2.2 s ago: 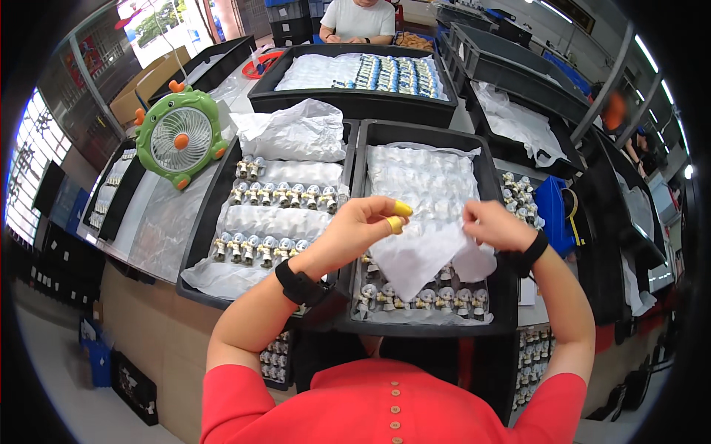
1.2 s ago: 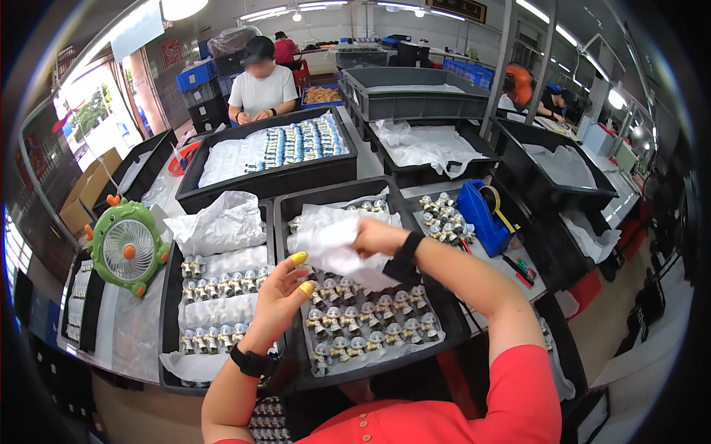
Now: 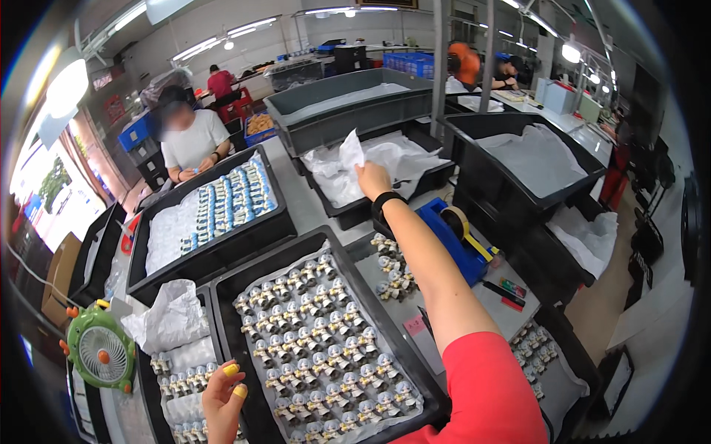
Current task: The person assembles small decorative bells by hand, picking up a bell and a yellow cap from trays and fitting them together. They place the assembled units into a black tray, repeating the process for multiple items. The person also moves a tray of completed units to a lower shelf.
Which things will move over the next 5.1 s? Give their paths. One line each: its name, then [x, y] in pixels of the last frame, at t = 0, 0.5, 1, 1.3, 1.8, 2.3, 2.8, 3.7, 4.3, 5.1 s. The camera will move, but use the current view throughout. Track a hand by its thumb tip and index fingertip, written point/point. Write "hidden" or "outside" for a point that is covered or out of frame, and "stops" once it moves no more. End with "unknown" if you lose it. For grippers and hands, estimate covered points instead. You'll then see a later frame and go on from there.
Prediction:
small white and gold figurine: [263, 352] [263, 352] [263, 352] [263, 352] [263, 352] [263, 352] [263, 352] [263, 352] [263, 352] [254, 401]
left hand: [242, 389]/[234, 368] [247, 388]/[239, 369] [252, 390]/[246, 371] [251, 391]/[246, 373] [236, 372]/[237, 360] outside unknown
right hand: [355, 171]/[362, 170] [336, 184]/[349, 171] [325, 194]/[329, 188] [299, 263]/[299, 257] [287, 356]/[287, 351] [300, 350]/[298, 346] [304, 358]/[301, 349] [286, 366]/[281, 356] [290, 380]/[283, 366] [296, 387]/[275, 361]

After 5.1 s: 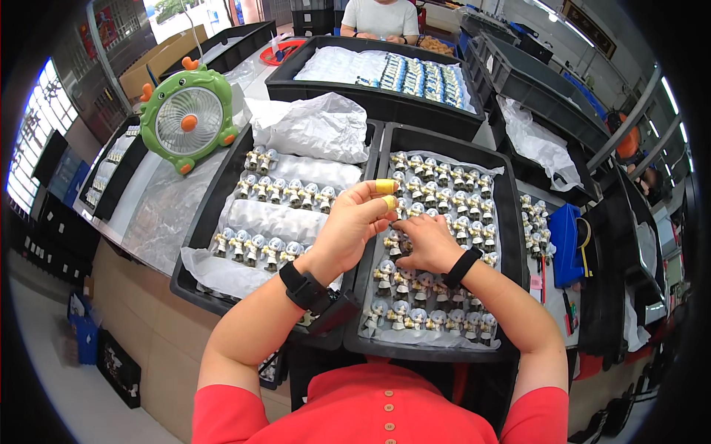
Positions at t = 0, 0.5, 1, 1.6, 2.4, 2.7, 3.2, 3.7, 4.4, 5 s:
small white and gold figurine: [394, 243] [418, 227] [420, 226] [424, 225] [430, 220] [430, 224] [427, 221] [426, 225] [423, 224] [423, 220]
left hand: [390, 199]/[394, 187] [411, 232]/[416, 202] [417, 241]/[420, 204] [421, 242]/[420, 202] [422, 237]/[424, 201] [425, 236]/[424, 203] [415, 223]/[428, 206] [413, 223]/[427, 207] [410, 221]/[424, 204] [412, 217]/[421, 200]
right hand: [402, 261]/[398, 227] [426, 258]/[426, 207] [429, 248]/[427, 205] [431, 242]/[430, 207] [431, 237]/[439, 206] [426, 244]/[442, 222] [426, 249]/[443, 205] [438, 240]/[444, 203] [439, 245]/[440, 213] [428, 255]/[439, 212]

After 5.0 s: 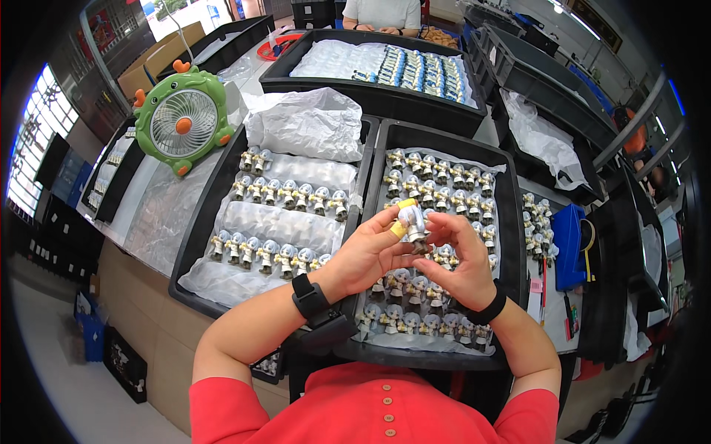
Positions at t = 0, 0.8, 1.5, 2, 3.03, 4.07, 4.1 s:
small white and gold figurine: [413, 226] [415, 219] [415, 223] [411, 224] [407, 224] [372, 199] [363, 193]
left hand: [402, 222]/[414, 203] [407, 231]/[407, 194] [405, 237]/[405, 195] [407, 235]/[408, 199] [415, 239]/[414, 199] [383, 209]/[378, 178] [371, 202]/[369, 174]
right hand: [419, 262]/[430, 218] [438, 240]/[432, 212] [435, 238]/[423, 222] [432, 241]/[421, 225] [422, 250]/[423, 227] [425, 250]/[428, 224] [428, 247]/[430, 222]

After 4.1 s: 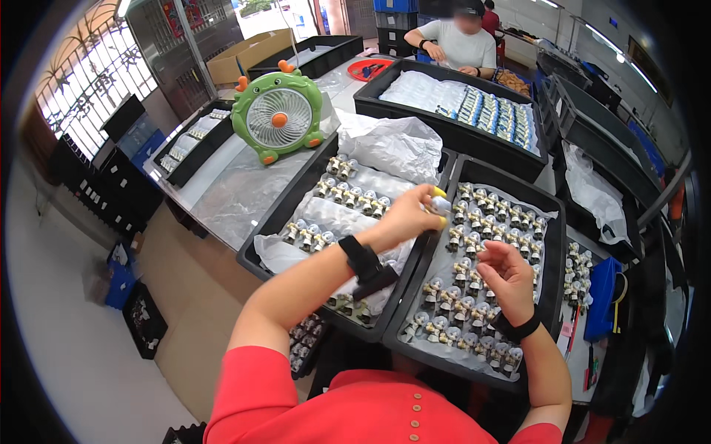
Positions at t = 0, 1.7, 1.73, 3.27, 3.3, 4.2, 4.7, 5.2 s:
small white and gold figurine: [440, 206] [362, 173] stops
small white and gold figurine: [461, 272] [461, 272] [461, 272] [478, 265] stops
left hand: [439, 221]/[441, 197] [443, 246]/[454, 229] [442, 244]/[455, 227] [473, 252]/[484, 246] [474, 251]/[486, 245] [470, 263]/[481, 242] [467, 271]/[477, 252] [470, 273]/[480, 250]
right hand: [480, 267]/[486, 246] [500, 242]/[499, 233] [497, 243]/[496, 233] [482, 274]/[484, 248] [483, 273]/[485, 248] [484, 271]/[487, 246] [483, 272]/[487, 246] [473, 277]/[482, 251]

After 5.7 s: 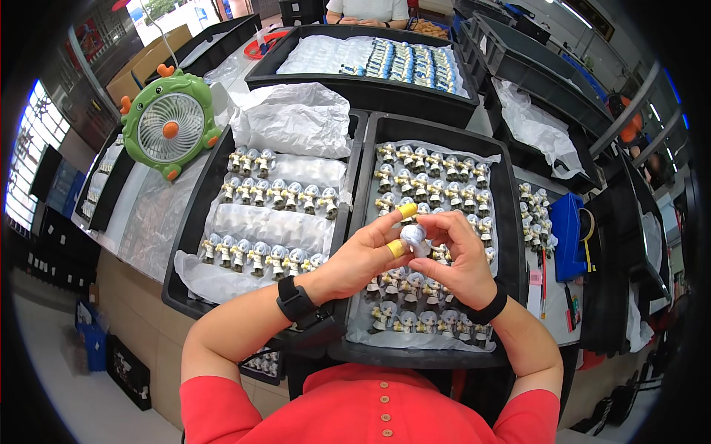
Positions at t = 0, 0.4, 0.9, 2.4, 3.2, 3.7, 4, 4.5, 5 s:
small white and gold figurine: [414, 240] [415, 242] [413, 237] [418, 220] [417, 220] [416, 218] [415, 219] [410, 221] [408, 223]
left hand: [409, 242]/[417, 212] [402, 235]/[418, 222] [396, 229]/[412, 217] [403, 236]/[406, 200] [403, 237]/[404, 198] [405, 237]/[404, 201] [406, 239]/[404, 200] [401, 227]/[402, 199] [399, 223]/[405, 201]
right hand: [415, 262]/[423, 221] [414, 266]/[422, 222] [411, 278]/[423, 219] [435, 236]/[422, 219] [432, 237]/[417, 222] stops

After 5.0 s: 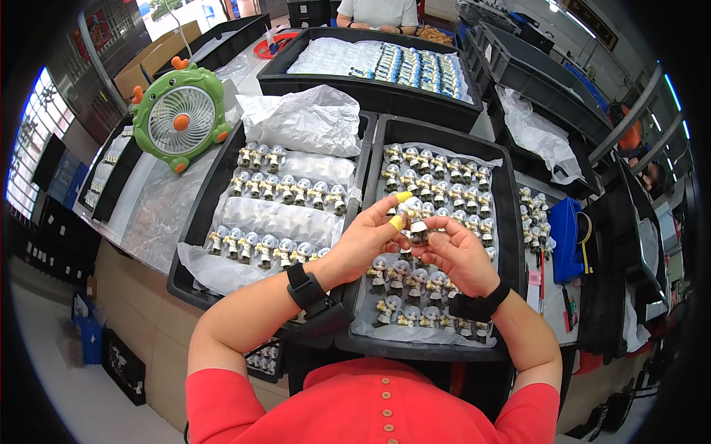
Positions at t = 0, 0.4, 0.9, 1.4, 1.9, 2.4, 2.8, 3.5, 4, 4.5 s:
small white and gold figurine: [414, 219] [415, 220] [302, 154] [294, 153] [292, 155] stops
small white and gold figurine: [388, 309] [388, 309] [388, 309] [388, 309] [388, 309] [387, 311] [398, 289] [427, 233] [424, 237] [423, 237]
left hand: [406, 219]/[411, 199] [417, 226]/[417, 194] [321, 160]/[311, 137] [296, 156]/[291, 144] [294, 152]/[293, 139] [422, 208]/[422, 184] [414, 236]/[418, 225] [421, 246]/[426, 228] [419, 246]/[422, 223] [415, 247]/[420, 221]
right hand: [434, 234]/[423, 223] [423, 250]/[423, 229] [429, 237]/[426, 218] [438, 230]/[432, 213] [410, 257]/[407, 239] [402, 310]/[391, 299] [409, 295]/[405, 271] [433, 247]/[438, 215] [432, 238]/[430, 221] [433, 237]/[430, 220]

